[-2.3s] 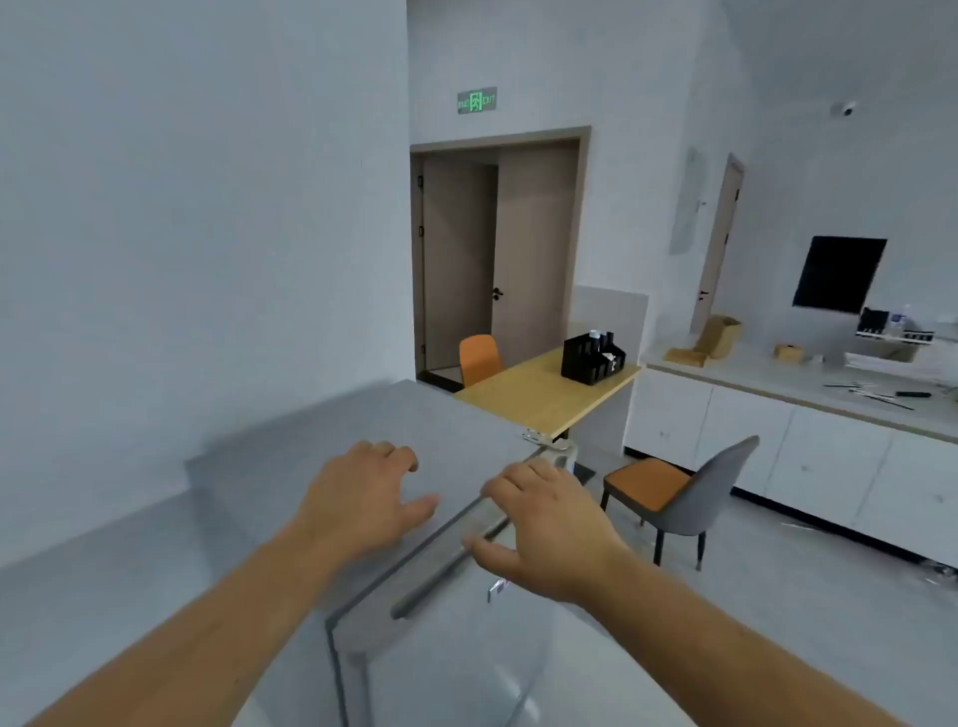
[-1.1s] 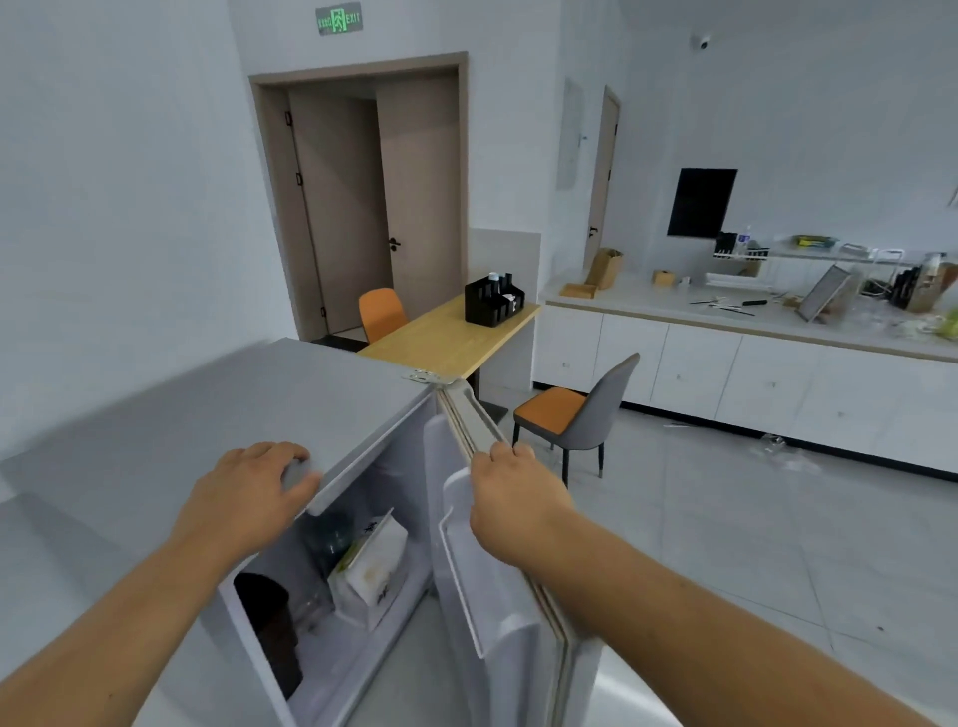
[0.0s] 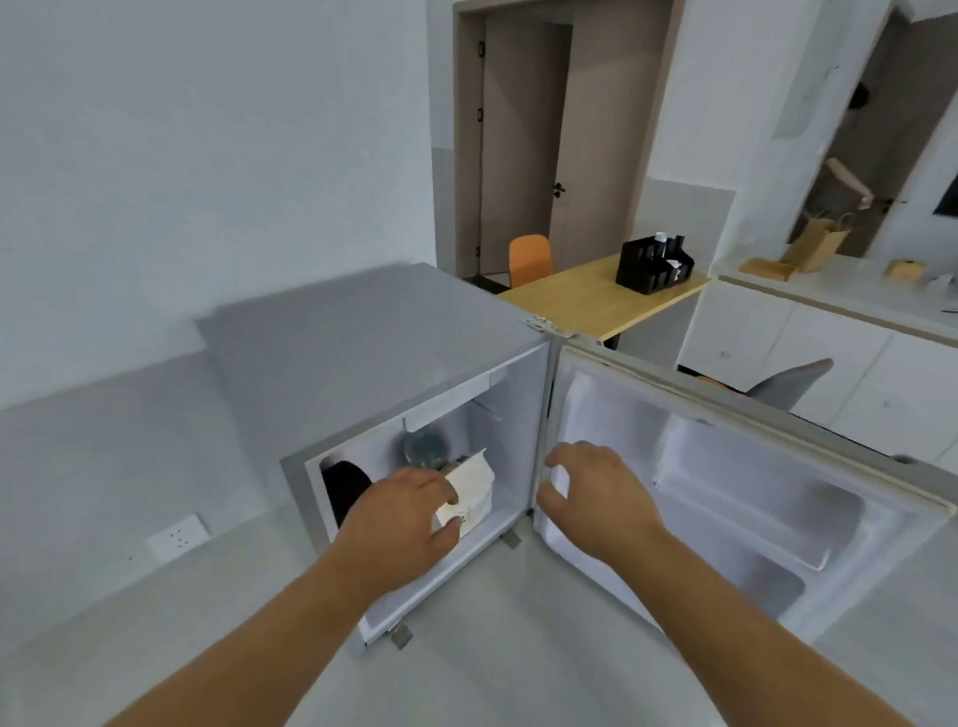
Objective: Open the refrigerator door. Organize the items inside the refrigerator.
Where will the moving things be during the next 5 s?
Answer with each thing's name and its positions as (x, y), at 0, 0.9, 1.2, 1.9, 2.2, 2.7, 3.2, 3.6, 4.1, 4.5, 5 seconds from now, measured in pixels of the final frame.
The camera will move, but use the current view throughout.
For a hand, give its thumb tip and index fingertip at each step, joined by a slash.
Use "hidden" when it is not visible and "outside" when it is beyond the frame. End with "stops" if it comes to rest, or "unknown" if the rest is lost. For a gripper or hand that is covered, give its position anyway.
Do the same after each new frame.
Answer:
white bread bag with yellow label: (469, 492) (471, 472) (466, 450) stops
clear plastic cup: (425, 447) (425, 447) (425, 447) (432, 442) (438, 442) (445, 489) (437, 480) (430, 471) stops
clear plastic cup: hidden (387, 497) (387, 497) (387, 497) (387, 497) (387, 497) (396, 511) (408, 503) (444, 496) (452, 493) (438, 467)
left hand: (458, 517)/(453, 499) (479, 513)/(458, 512) (489, 482)/(477, 477) (414, 445)/(410, 446) (425, 458)/(418, 459) (443, 521)/(434, 525) (405, 537)/(418, 527) (420, 495)/(399, 511) (457, 509)/(431, 491) (455, 514)/(436, 493) (354, 492)/(388, 505)
right hand: (544, 482)/(547, 461) (485, 461)/(483, 458) (485, 443)/(481, 433) (453, 444)/(451, 432) (462, 451)/(456, 439) (461, 506)/(467, 494) (404, 503)/(410, 504) (440, 513)/(431, 523) (471, 505)/(458, 497) (470, 504)/(468, 492) (362, 468)/(373, 483)

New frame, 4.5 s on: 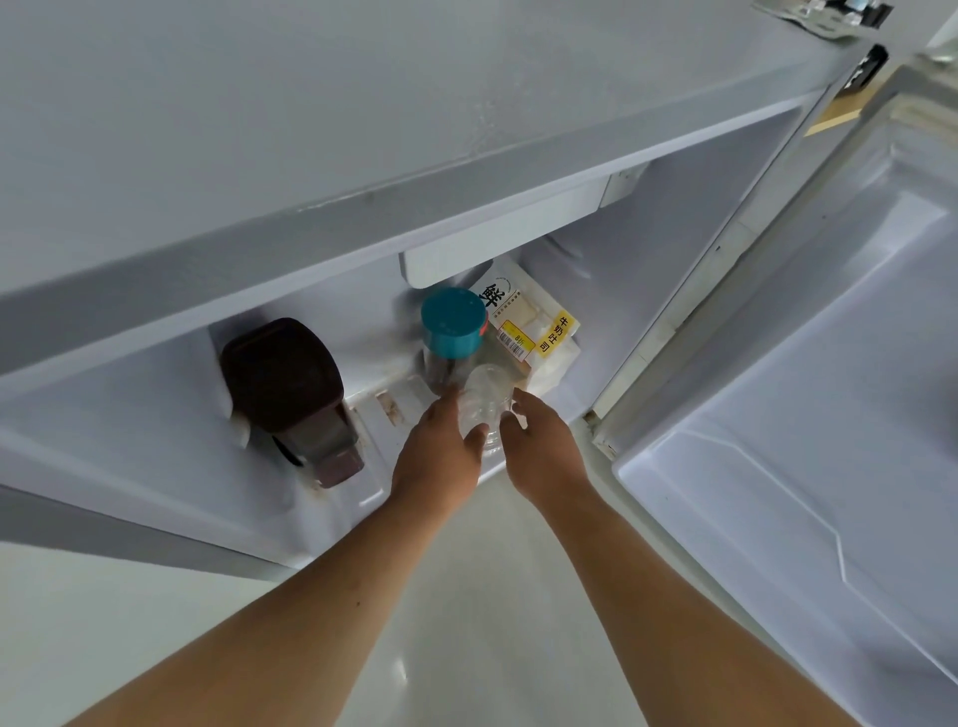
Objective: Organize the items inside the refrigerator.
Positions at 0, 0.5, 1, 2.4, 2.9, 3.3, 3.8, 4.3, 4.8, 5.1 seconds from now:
clear plastic cup: (457, 413) (457, 413) (457, 413) (457, 413) (457, 413) (457, 413) (536, 412) (553, 418) (562, 451) (655, 702)
clear plastic cup: (488, 402) (476, 389) (476, 389) (476, 389) (474, 389) (485, 387) (599, 425) (600, 433) (616, 465) (727, 621)
dark brown lidded container: (281, 376) (270, 379) (364, 346) (410, 382) stops
dark brown lidded container: (323, 447) (323, 447) (323, 447) (331, 412) (347, 412) stops
left hand: (486, 422)/(458, 381) (298, 389)/(369, 414) (393, 361)/(431, 379) (388, 486)/(343, 468) (410, 481)/(383, 473) (484, 464)/(452, 440) (526, 447)/(491, 394) (524, 453)/(491, 396) (523, 478)/(501, 414) (535, 554)/(528, 461)
right hand: (512, 410)/(509, 385) (321, 341)/(343, 371) (401, 320)/(420, 352) (352, 473)/(319, 425) (463, 392)/(485, 360) (465, 397)/(487, 356) (558, 445)/(596, 403) (546, 452)/(579, 408) (565, 476)/(602, 432) (620, 552)/(663, 489)

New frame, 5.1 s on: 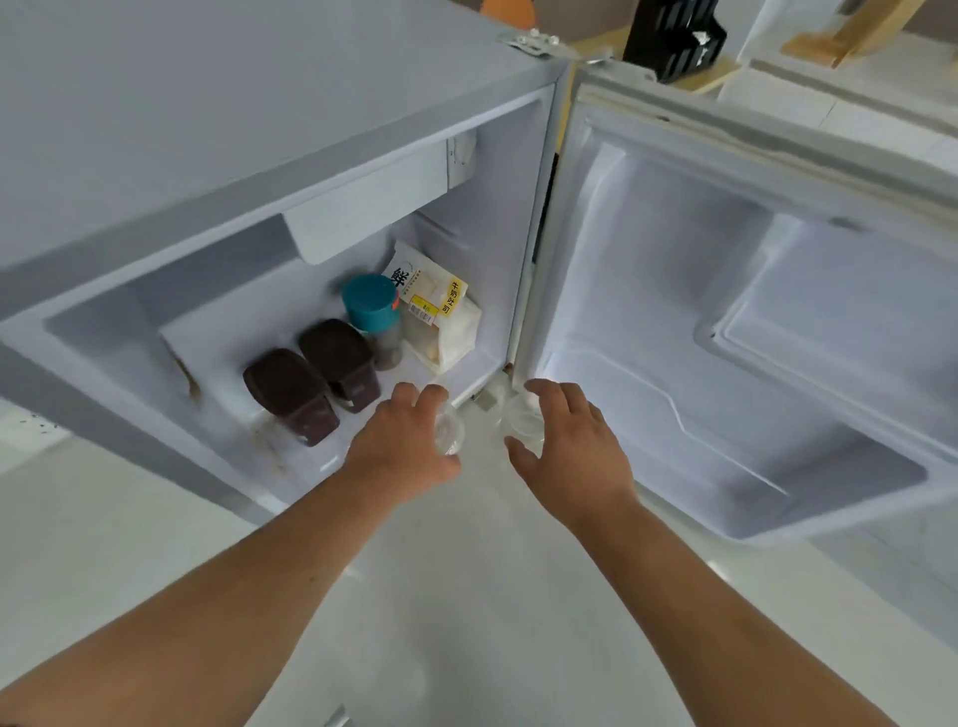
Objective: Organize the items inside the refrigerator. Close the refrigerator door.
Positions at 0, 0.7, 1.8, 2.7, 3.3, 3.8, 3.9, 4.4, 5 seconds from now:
grey mini fridge door: (756, 315) (756, 315) (756, 315) (756, 315) (756, 315) (690, 365) (687, 367) (673, 409) (571, 419)
clear plastic cup: (443, 430) outside outside hidden hidden hidden hidden hidden hidden
clear plastic cup: (524, 418) (379, 615) (228, 604) hidden hidden hidden hidden hidden hidden
left hand: (457, 464)/(441, 396) (254, 723)/(246, 605) (161, 649)/(176, 550) (343, 551)/(349, 421) (347, 231)/(310, 80) (274, 135)/(293, 109) (269, 132)/(292, 107) (254, 125)/(286, 107) (246, 135)/(291, 120)
right hand: (511, 439)/(533, 387) (345, 679)/(353, 579) (185, 651)/(214, 571) (472, 495)/(530, 382) (859, 258)/outside outside outside outside (552, 457)/(557, 361)

